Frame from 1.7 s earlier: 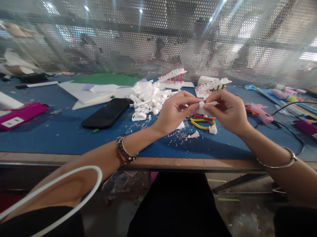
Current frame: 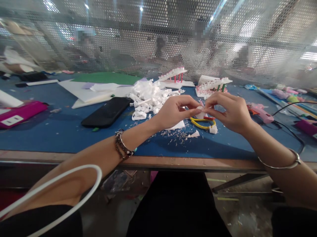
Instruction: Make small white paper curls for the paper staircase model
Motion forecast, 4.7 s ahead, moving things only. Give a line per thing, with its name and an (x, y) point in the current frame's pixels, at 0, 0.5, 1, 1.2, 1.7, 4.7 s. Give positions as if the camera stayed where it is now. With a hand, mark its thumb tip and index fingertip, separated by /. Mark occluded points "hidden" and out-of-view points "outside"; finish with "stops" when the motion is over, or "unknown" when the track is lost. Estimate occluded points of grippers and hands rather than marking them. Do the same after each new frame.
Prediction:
pink hot glue gun: (261, 113) (261, 113) (261, 113) (261, 113) (261, 113) (255, 75)
left hand: (203, 111)/(202, 110) (201, 110)/(202, 109) (201, 109)/(203, 107) (202, 109)/(206, 107) (203, 112)/(202, 108) (194, 111)/(190, 108)
right hand: (204, 110)/(205, 110) (205, 111)/(204, 109) (203, 110)/(204, 110) (203, 110)/(206, 109) (204, 109)/(206, 109) (245, 96)/(263, 91)

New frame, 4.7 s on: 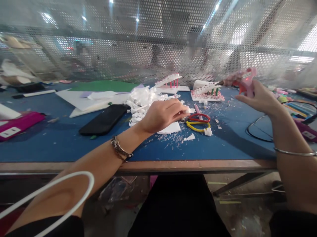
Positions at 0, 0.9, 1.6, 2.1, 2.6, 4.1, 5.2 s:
small white paper piece: (191, 111) (188, 111) (192, 111) (194, 112) (197, 114) (198, 116) (196, 119)
pink hot glue gun: (243, 79) (218, 89) (228, 83) (238, 113) stops
left hand: (188, 115)/(184, 112) (188, 115)/(184, 112) (188, 116)/(186, 112) (192, 117)/(190, 112) (196, 116)/(190, 113) (194, 117)/(202, 112) (193, 123)/(201, 106)
right hand: (236, 98)/(252, 93) (219, 103)/(233, 101) (226, 99)/(240, 95) (222, 102)/(222, 96) (203, 115)/(202, 115) (200, 117)/(204, 118) (198, 127)/(199, 116)

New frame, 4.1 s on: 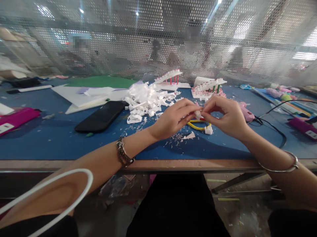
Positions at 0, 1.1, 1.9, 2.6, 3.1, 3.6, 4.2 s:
small white paper piece: (198, 114) (197, 117) (197, 119) (198, 120) (197, 120) (198, 122) (198, 123)
left hand: (194, 115)/(203, 110) (193, 121)/(202, 103) (197, 121)/(198, 99) (203, 119)/(199, 119) (201, 119)/(196, 120) (201, 120)/(204, 124) (201, 122)/(200, 126)
right hand: (201, 115)/(205, 116) (198, 125)/(200, 114) (197, 126)/(193, 113) (196, 126)/(195, 116) (196, 127)/(193, 115) (197, 127)/(196, 117) (197, 129)/(194, 119)

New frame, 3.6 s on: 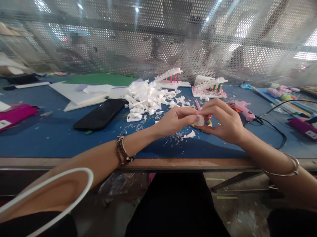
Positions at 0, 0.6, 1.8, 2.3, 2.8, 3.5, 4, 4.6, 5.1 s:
small white paper piece: (199, 120) (199, 122) (200, 119) (200, 111) (199, 113) (189, 96) (178, 87) (176, 81) (183, 86)
scissors with yellow and red handles: (208, 122) (208, 122) (208, 122) (208, 122) (208, 122) (208, 122) (205, 113) (201, 103) (199, 113)
left hand: (202, 119)/(205, 123) (203, 121)/(201, 125) (202, 122)/(207, 119) (199, 114)/(200, 107) (199, 114)/(197, 112) (188, 99)/(186, 99) (176, 89)/(175, 87) (172, 79)/(174, 86) (179, 85)/(180, 92)
right hand: (198, 126)/(197, 116) (198, 127)/(195, 117) (198, 125)/(195, 116) (198, 120)/(200, 105) (200, 118)/(198, 113) (201, 114)/(198, 104) unknown

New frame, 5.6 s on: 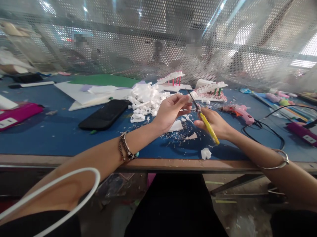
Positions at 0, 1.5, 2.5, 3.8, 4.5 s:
small white paper piece: (189, 97) (188, 98) (179, 93) (198, 121) (196, 118)
scissors with yellow and red handles: (203, 118) (205, 116) (206, 116) (202, 127) (202, 127)
pink pen: (200, 107) (200, 107) (200, 107) (201, 109) (241, 114)
left hand: (191, 96)/(188, 102) (191, 100)/(187, 102) (181, 95)/(180, 94) (201, 126)/(202, 120) (199, 124)/(200, 119)
right hand: (191, 121)/(202, 120) (195, 117)/(210, 124) (199, 115)/(209, 122) (197, 101)/(196, 102) (212, 112)/(220, 116)

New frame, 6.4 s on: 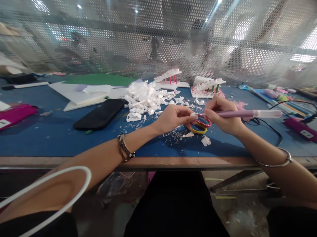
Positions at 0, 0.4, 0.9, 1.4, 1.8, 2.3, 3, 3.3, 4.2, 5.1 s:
left hand: (200, 120)/(197, 120) (200, 120)/(197, 120) (199, 119)/(195, 120) (197, 119)/(198, 119) (198, 120)/(200, 117) (197, 113)/(198, 113) (197, 114)/(194, 112) (196, 115)/(192, 113) (196, 119)/(190, 116) (198, 122)/(193, 120)

